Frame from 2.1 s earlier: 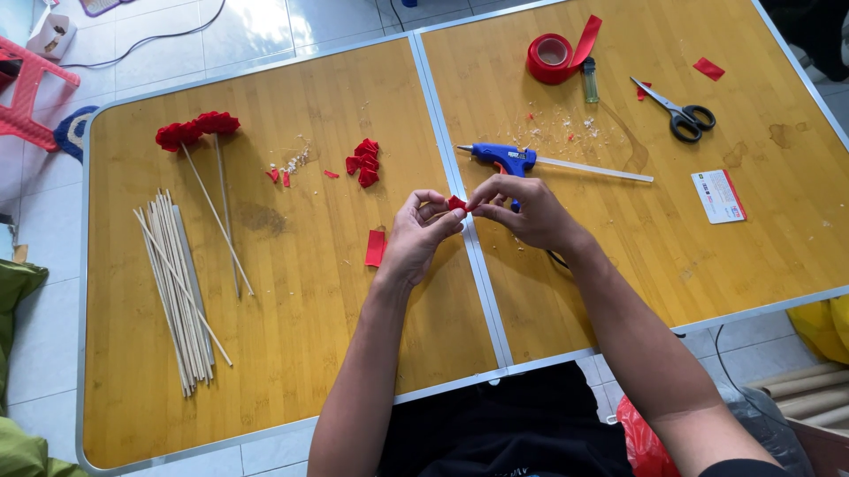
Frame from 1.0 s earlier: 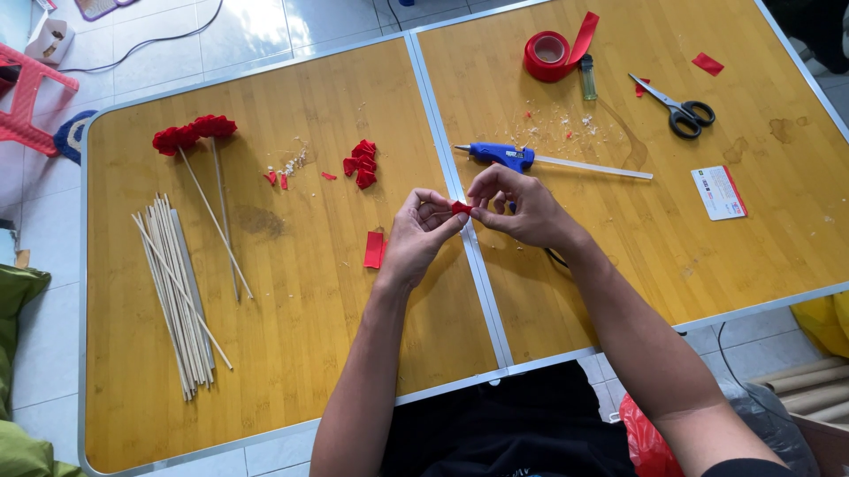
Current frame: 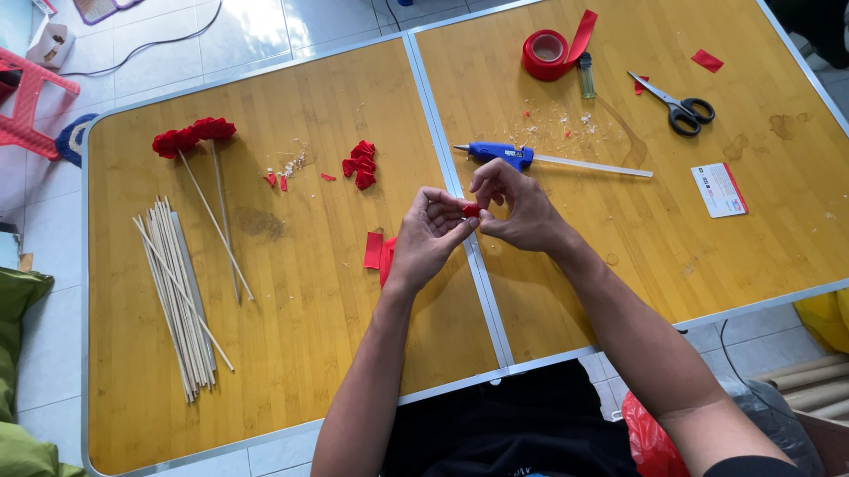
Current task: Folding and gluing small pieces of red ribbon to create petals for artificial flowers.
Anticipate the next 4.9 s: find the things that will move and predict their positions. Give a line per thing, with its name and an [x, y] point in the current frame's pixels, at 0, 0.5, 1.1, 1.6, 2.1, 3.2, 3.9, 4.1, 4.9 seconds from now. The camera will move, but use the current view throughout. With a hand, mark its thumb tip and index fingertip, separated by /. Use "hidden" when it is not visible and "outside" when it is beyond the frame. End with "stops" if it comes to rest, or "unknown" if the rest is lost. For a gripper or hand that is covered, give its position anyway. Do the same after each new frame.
folded red ribbon petal: [471, 211] [468, 205] [457, 201] [460, 195] [459, 198] [457, 199] [454, 203] [444, 201] hidden
left hand: [479, 222]/[459, 203] [475, 218]/[454, 198] [464, 211]/[439, 195] [455, 198]/[444, 185] [455, 200]/[442, 187] [469, 214]/[454, 187] [459, 212]/[444, 186] [450, 209]/[427, 185] [358, 174]/[360, 143]
right hand: [480, 218]/[471, 188] [479, 211]/[474, 181] [462, 205]/[460, 197] [465, 199]/[468, 194] [461, 201]/[462, 196] [470, 202]/[470, 188] [479, 184]/[473, 187] [487, 182]/[479, 183] [477, 193]/[482, 187]

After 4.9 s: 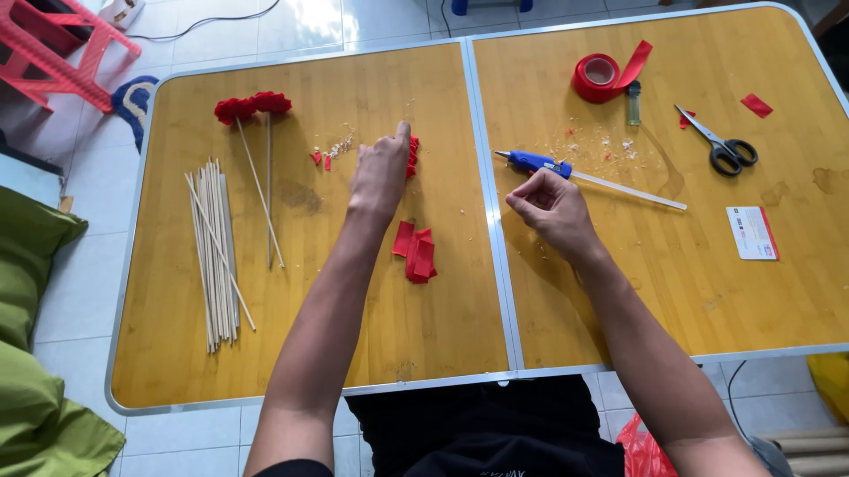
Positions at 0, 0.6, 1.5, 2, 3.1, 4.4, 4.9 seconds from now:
folded red ribbon petal: hidden hidden [373, 219] [405, 207] hidden [399, 243] [396, 210]
left hand: [397, 166]/[405, 137] [408, 183]/[408, 181] [364, 202]/[365, 208] [381, 186]/[392, 197] [229, 220]/[255, 248] [394, 261]/[388, 256] [393, 260]/[387, 254]
right hand: [510, 200]/[515, 195] [502, 203]/[506, 197] [493, 214]/[485, 208] [419, 211]/[416, 170] [401, 181]/[404, 173] [405, 242]/[396, 229] [403, 254]/[401, 237]

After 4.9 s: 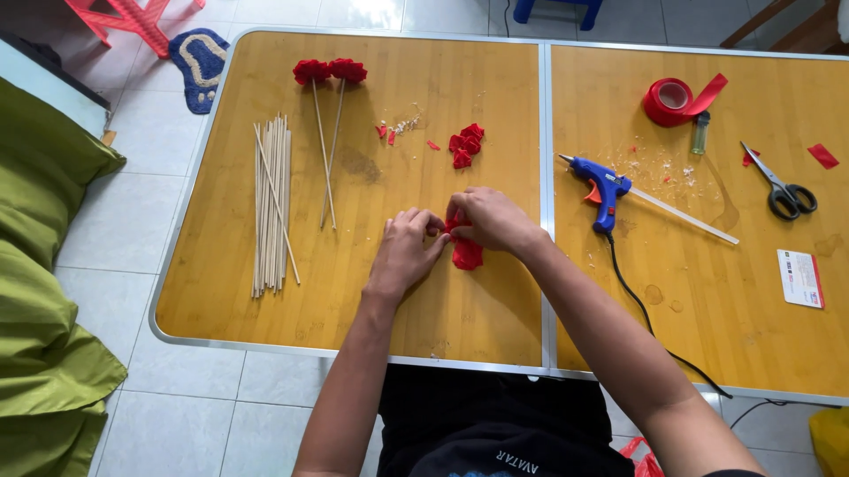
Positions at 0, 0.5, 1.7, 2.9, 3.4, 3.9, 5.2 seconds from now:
folded red ribbon petal: [457, 193] [460, 160] hidden hidden hidden hidden hidden
flat red ribbon strip: [455, 222] [455, 222] [455, 222] [530, 215] [527, 212] [527, 217] [545, 206]
blue hot glue gun: [602, 182] [602, 182] [602, 182] [666, 208] [684, 211] stops
left hand: [448, 240]/[443, 233] [447, 241]/[442, 234] [451, 236]/[441, 221] [527, 228]/[524, 213] [523, 227]/[520, 214] [522, 229]/[521, 216] [499, 198]/[502, 196]
right hand: [455, 237]/[455, 220] [459, 176]/[463, 166] [469, 166]/[476, 150] [664, 232]/[684, 224] [585, 271]/[586, 262] [545, 202]/[555, 173] [565, 197]/[562, 191]

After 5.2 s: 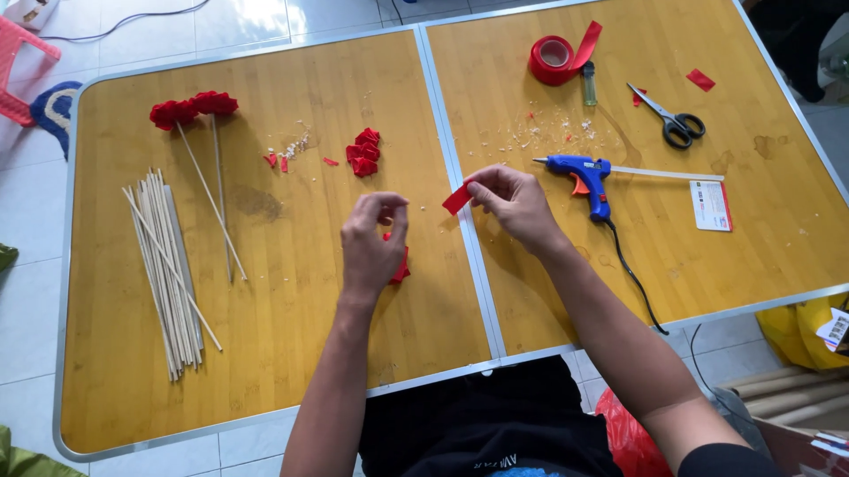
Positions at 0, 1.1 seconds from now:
left hand: [402, 208]/[405, 205] [446, 188]/[446, 182]
right hand: [469, 187]/[466, 182] [455, 198]/[459, 181]

